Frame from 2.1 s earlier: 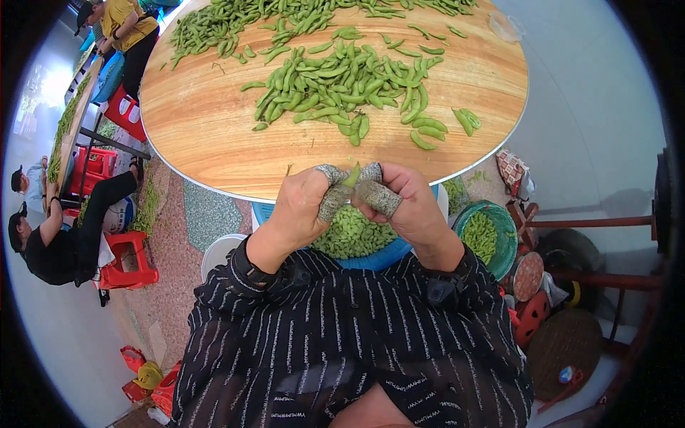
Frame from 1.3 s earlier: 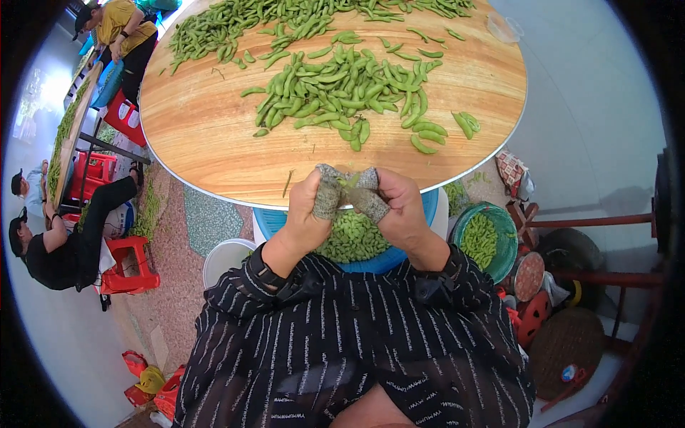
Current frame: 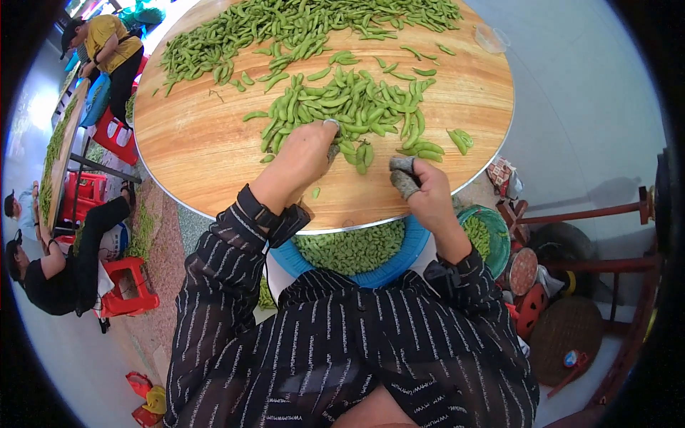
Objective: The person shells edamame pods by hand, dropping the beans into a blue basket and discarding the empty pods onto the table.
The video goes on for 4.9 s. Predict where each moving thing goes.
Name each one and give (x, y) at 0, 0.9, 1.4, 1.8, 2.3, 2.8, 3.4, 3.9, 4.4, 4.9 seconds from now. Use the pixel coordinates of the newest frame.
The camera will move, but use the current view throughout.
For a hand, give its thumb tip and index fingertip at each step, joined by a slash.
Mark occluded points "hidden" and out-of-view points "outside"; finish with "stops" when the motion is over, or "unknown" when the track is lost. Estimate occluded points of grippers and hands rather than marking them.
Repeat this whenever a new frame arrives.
green edamame pod: (335, 142) (366, 203) (370, 205) (367, 205) (362, 203) (354, 195) (370, 201) (414, 157) (405, 166) (405, 166)
green edamame pod: hidden (317, 159) (317, 159) (317, 159) (317, 159) (317, 159) (317, 159) (318, 155) (298, 149) (316, 189)
left hand: (333, 147)/(332, 131) (357, 217)/(356, 211) (344, 228)/(349, 213) (341, 229)/(346, 218) (357, 205)/(356, 212) (353, 202)/(359, 212) (359, 234)/(362, 227) (311, 161)/(306, 149) (297, 159)/(296, 153) (303, 203)/(304, 194)
right hand: (396, 177)/(394, 165) (388, 205)/(383, 191) (382, 222)/(375, 213) (373, 219)/(367, 210) (367, 220)/(362, 212) (378, 219)/(376, 208) (387, 203)/(378, 192) (441, 155)/(440, 145) (353, 212)/(351, 203) (351, 241)/(345, 235)

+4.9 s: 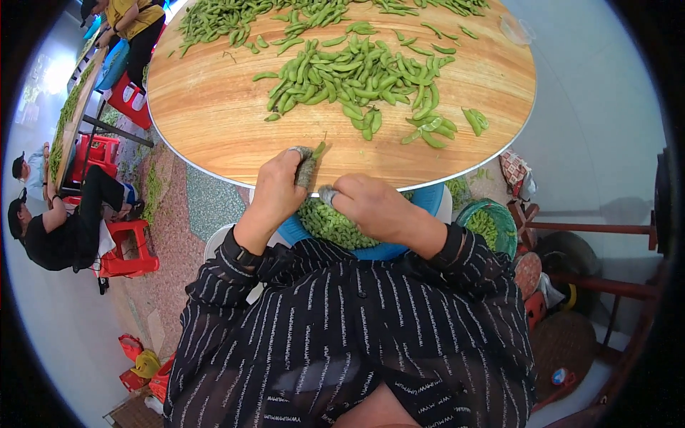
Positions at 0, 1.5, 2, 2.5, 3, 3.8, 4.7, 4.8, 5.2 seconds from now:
green edamame pod: (318, 152) (377, 158) (375, 159) (375, 163) (367, 169) (353, 186) hidden hidden hidden
left hand: (303, 165)/(305, 156) (367, 175)/(372, 152) (357, 180)/(364, 154) (354, 185)/(366, 162) (354, 159)/(355, 167) (348, 182)/(355, 177) (353, 127)/(349, 119) (347, 130)/(342, 122) (348, 128)/(341, 120)
right hand: (349, 209)/(343, 202) (379, 172)/(372, 168) (382, 170)/(375, 167) (375, 176)/(371, 172) (372, 185)/(367, 178) (370, 201)/(372, 192) (398, 165)/(393, 153) (390, 166)/(384, 151) (382, 163)/(377, 148)

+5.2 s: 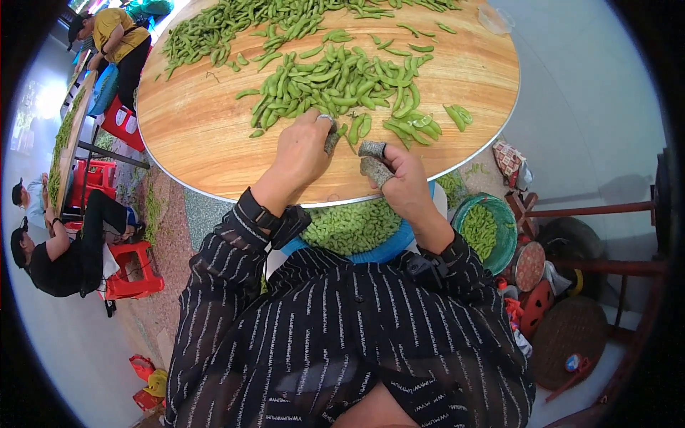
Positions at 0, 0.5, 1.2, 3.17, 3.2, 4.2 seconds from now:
green edamame pod: (340, 132) (343, 143) (354, 169) (343, 180) (343, 180) hidden
left hand: (332, 137)/(324, 130) (341, 152)/(334, 143) (350, 188)/(345, 165) (339, 191)/(341, 178) (338, 192)/(341, 180) (333, 137)/(335, 136)
right hand: (367, 169)/(361, 154) (368, 169)/(361, 159) (365, 178)/(362, 179) (364, 194)/(367, 186) (364, 195)/(367, 186) (377, 167)/(372, 153)

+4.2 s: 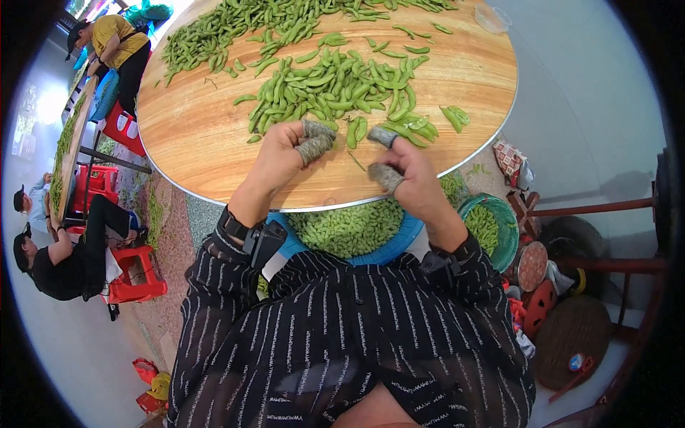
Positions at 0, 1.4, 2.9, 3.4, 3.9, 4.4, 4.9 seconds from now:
green edamame pod: (326, 125) (326, 155) (356, 175) stops
left hand: (329, 141)/(331, 140) (310, 162)/(301, 152) (335, 195)/(342, 171) (333, 196)/(341, 178) (333, 194)/(336, 181) (347, 192)/(351, 196) (353, 200)/(351, 198)
right hand: (374, 170)/(369, 156) (361, 171)/(361, 156) (372, 179)/(363, 181) (371, 183)/(366, 184) (368, 188)/(360, 183) stops

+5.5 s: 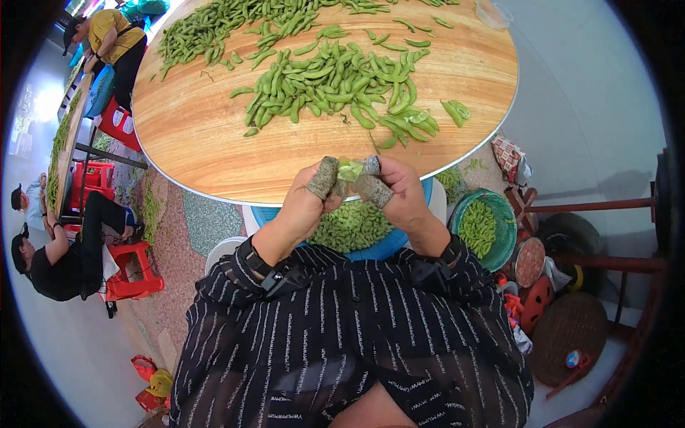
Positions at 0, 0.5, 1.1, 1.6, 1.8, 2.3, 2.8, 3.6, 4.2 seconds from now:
green edamame pod: (349, 171) (351, 172) (346, 175) (342, 180) (340, 178) (409, 124) hidden hidden hidden
green edamame pod: hidden hidden hidden hidden hidden hidden (372, 117) (354, 154) (351, 171)
bunch of empty edamame pods: (415, 124) (415, 124) (415, 124) (415, 124) (415, 124) (418, 122) (462, 118) (455, 122) (455, 122)
left hand: (329, 156)/(349, 176) (353, 181)/(345, 176) (345, 187)/(342, 181) (336, 180)/(337, 184) (334, 187)/(339, 186) (343, 206)/(352, 192) (367, 125)/(356, 116) (350, 176)/(353, 157) (347, 187)/(344, 171)
right hand: (358, 180)/(351, 174) (356, 184)/(353, 184) (353, 190)/(353, 190) (352, 193)/(354, 193) (353, 196)/(351, 191) (405, 141)/(401, 135) (431, 144)/(431, 131) (361, 164)/(352, 152) (368, 178)/(359, 177)

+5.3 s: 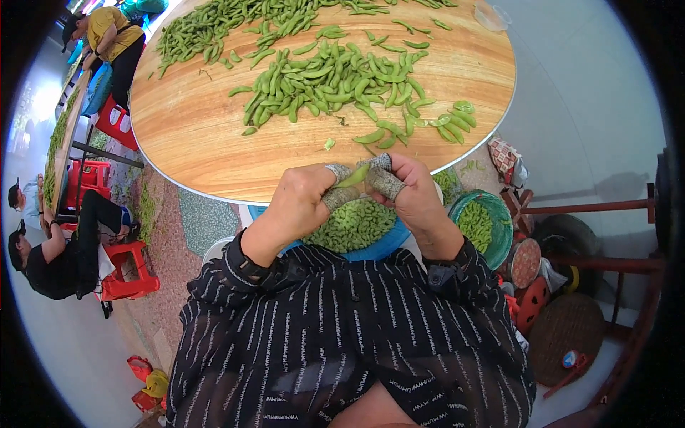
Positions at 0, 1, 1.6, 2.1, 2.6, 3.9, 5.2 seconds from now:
green edamame pod: (354, 177) (355, 164) (353, 164) (348, 159) (348, 153) (343, 164) (347, 152)
left hand: (337, 191)/(341, 178) (341, 153)/(345, 167) (346, 176)/(354, 181) (334, 169)/(333, 153) (340, 161)/(339, 146) (346, 177)/(338, 163) (333, 206)/(338, 152)
right hand: (368, 175)/(365, 173) (376, 186)/(375, 167) (376, 177)/(370, 156) (367, 160)/(361, 148) (361, 147)/(356, 137) (353, 176)/(347, 171) (349, 201)/(343, 191)

